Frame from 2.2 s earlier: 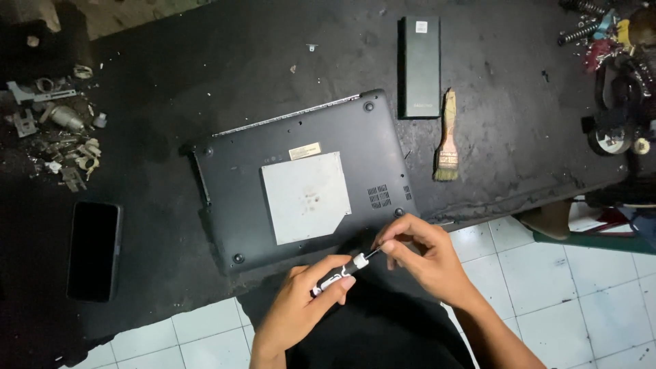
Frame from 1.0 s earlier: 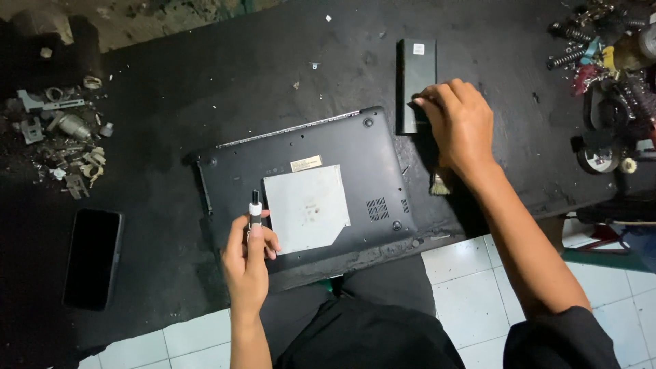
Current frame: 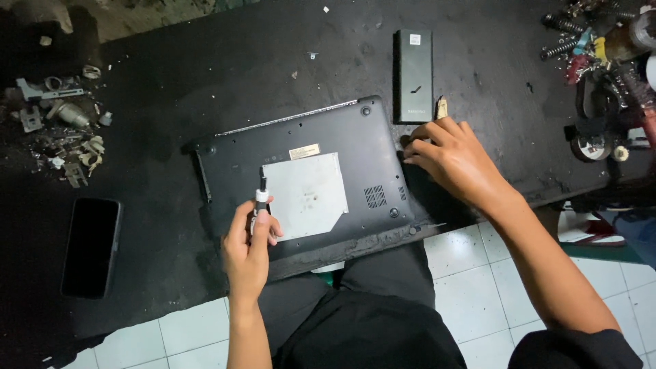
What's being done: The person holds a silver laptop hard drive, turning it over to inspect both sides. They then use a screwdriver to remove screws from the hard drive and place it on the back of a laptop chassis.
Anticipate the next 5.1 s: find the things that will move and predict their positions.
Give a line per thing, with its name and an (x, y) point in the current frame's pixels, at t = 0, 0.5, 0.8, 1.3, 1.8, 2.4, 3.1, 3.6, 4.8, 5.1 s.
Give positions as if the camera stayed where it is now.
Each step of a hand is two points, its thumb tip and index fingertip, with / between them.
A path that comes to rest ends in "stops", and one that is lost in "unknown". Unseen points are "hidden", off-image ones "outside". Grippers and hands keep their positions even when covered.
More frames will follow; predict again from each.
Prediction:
black and white screwdriver: (260, 206) (269, 215) (275, 219) (276, 220) (277, 223) (271, 240) (375, 57) (372, 58) (368, 62) (364, 69)
thin metal screwdriver bit: hidden hidden (364, 166) (311, 195) (312, 202) (324, 135) (339, 60) (342, 67) (336, 73) (328, 75)
left hand: (261, 213)/(271, 202) (280, 219)/(275, 204) (288, 221)/(282, 207) (287, 222)/(285, 210) (290, 226)/(287, 210) (298, 238)/(275, 215) (281, 214)/(272, 204) (273, 211)/(272, 203) (268, 214)/(270, 205) (291, 150)/(288, 131)
right hand: (414, 161)/(416, 155) (413, 160)/(419, 157) (373, 171)/(368, 165) (324, 188)/(317, 182) (329, 192)/(320, 201) (298, 228)/(272, 212) (354, 56)/(361, 59) (352, 61)/(362, 66) (348, 64)/(362, 67) (342, 71)/(355, 69)

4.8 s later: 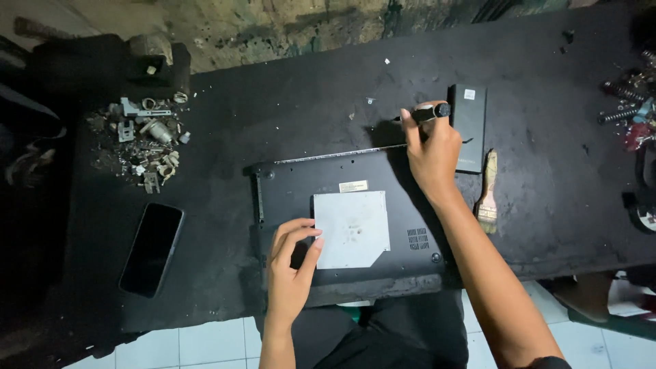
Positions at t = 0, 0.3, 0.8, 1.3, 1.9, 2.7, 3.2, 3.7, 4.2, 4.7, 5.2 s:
black and white screwdriver: (425, 113) (421, 119) (408, 142) (407, 123) (405, 122) (405, 125) (420, 111) (418, 114) (414, 115) (410, 115) (406, 120)
thin metal screwdriver bit: (394, 120) (387, 121) (376, 127) (374, 123) (373, 124) (376, 120) (371, 113) (367, 117) (364, 119) stops
left hand: (318, 242)/(320, 234) (349, 186)/(349, 169) (366, 126)/(375, 124) (349, 125)/(358, 112) (346, 125)/(354, 111) (349, 119)/(354, 113) (347, 111)/(353, 104) (362, 123)/(359, 111) (359, 122)/(357, 115) stops
right hand: (406, 113)/(419, 116) (400, 119)/(413, 119) (390, 136)/(400, 129) (389, 123)/(402, 120) (386, 124)/(399, 119) (385, 125)/(399, 121) (407, 108)/(406, 108) (405, 109)/(403, 110) (398, 110)/(396, 110) (392, 111)/(393, 111) (387, 117)/(394, 118)

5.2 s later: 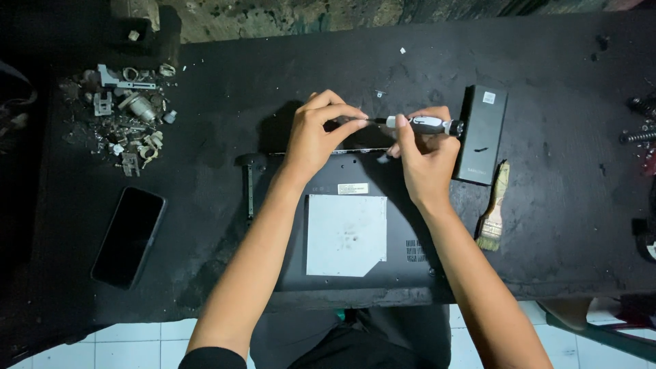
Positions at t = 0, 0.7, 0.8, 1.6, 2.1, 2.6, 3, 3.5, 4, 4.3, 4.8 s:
black and white screwdriver: (421, 124) (422, 129) (421, 129) (422, 134) (420, 131) (419, 128) (394, 160) (375, 165) (368, 171) stops
flat silver laptop drive: (346, 235) (346, 235) (346, 235) (340, 230) (331, 226) (312, 232) stops
thin metal screwdriver bit: (370, 120) (377, 114) (373, 112) (377, 120) (377, 111) (367, 131) (353, 157) (336, 189) stops
left hand: (364, 121)/(364, 115) (362, 118)/(362, 100) (355, 108)/(354, 92) (325, 250)/(307, 206) (352, 254)/(322, 196) (339, 222)/(323, 193) (336, 214)/(324, 192) stops
right hand: (400, 119)/(407, 120) (394, 117)/(409, 119) (396, 118)/(411, 122) (400, 120)/(415, 126) (399, 122)/(413, 124) (399, 122)/(430, 103) (373, 154)/(400, 133) (358, 167)/(407, 137) (350, 179)/(394, 147) (348, 184)/(389, 155) (358, 185)/(383, 160)

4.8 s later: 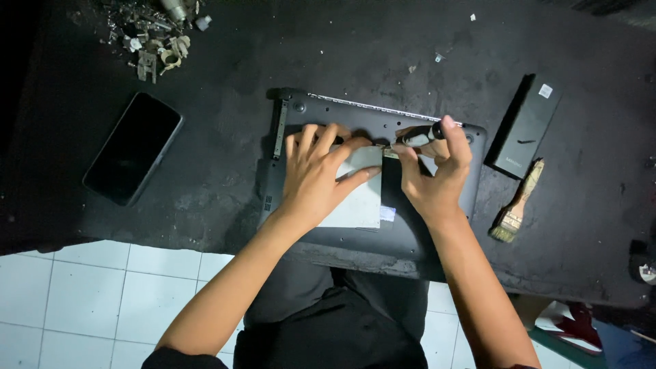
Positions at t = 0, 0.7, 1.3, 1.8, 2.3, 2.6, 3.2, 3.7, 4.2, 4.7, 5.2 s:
right hand: (406, 147)/(451, 123) (392, 151)/(435, 123) (390, 149)/(444, 122) (393, 144)/(441, 119) (394, 144)/(439, 115) (394, 144)/(444, 116) (394, 145)/(444, 119) (396, 143)/(449, 115) (395, 146)/(442, 124) (400, 143)/(457, 118) (395, 144)/(444, 121)

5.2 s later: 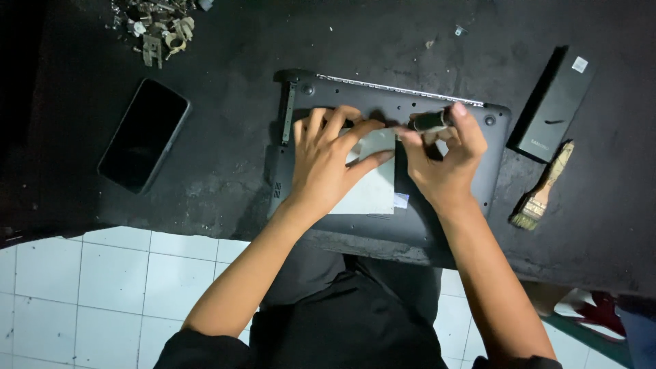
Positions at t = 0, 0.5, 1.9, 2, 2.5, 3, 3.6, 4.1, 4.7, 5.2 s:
black and white screwdriver: (429, 122) (428, 122) (503, 102) (502, 99) (499, 99) (534, 99) (533, 48) (513, 47) (523, 52) (507, 54)
flat silver laptop drive: (355, 172) (355, 174) (357, 169) (365, 168) (375, 170) (370, 173) (370, 158) (374, 158) (381, 173) (381, 173)
thin metal screwdriver bit: hidden hidden (439, 111) (439, 111) (438, 112) (464, 109) (474, 65) (459, 69) (441, 75) (436, 76)
left hand: (389, 155)/(377, 130) (391, 155)/(377, 130) (383, 139)/(375, 123) (385, 137)/(387, 128) (391, 144)/(397, 140) (372, 135)/(385, 137) (329, 131)/(339, 129) (363, 179)/(335, 124) (422, 112)/(413, 69) (443, 90)/(435, 65)
right hand: (408, 127)/(462, 101) (414, 129)/(461, 103) (474, 98)/(559, 87) (474, 99)/(557, 87) (470, 99)/(549, 86) (509, 91)/(602, 89) (506, 46)/(588, 27) (485, 54)/(556, 32) (495, 55)/(593, 30) (493, 57)/(561, 39)

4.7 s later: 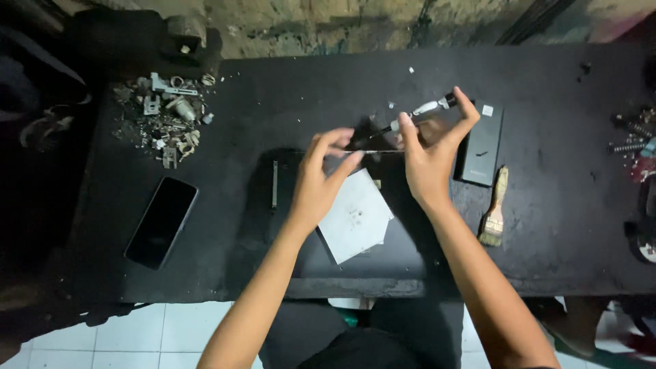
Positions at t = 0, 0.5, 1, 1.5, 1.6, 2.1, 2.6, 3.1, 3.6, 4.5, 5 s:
black and white screwdriver: (422, 112) (418, 114) (417, 117) (420, 121) (421, 125) (420, 125) (418, 124) (412, 132) (410, 131) (425, 208) (419, 214)
thin metal screwdriver bit: (374, 135) (374, 136) (376, 136) (376, 137) (376, 139) (376, 141) (373, 143) (368, 144) (365, 142) (389, 210) (388, 214)
left hand: (362, 161)/(349, 135) (378, 145)/(368, 130) (374, 141)/(372, 137) (374, 145)/(370, 141) (374, 146)/(370, 141) (372, 149)/(369, 146) (369, 148)/(367, 145) (368, 146)/(366, 148) (368, 144)/(364, 143) (383, 164)/(376, 153) (383, 164)/(376, 153)
right hand: (407, 116)/(458, 91) (408, 118)/(449, 99) (410, 117)/(450, 99) (406, 125)/(462, 104) (405, 126)/(462, 106) (405, 128)/(462, 108) (404, 128)/(460, 107) (394, 133)/(452, 113) (391, 135)/(447, 115) (408, 214)/(444, 201) (406, 220)/(437, 214)

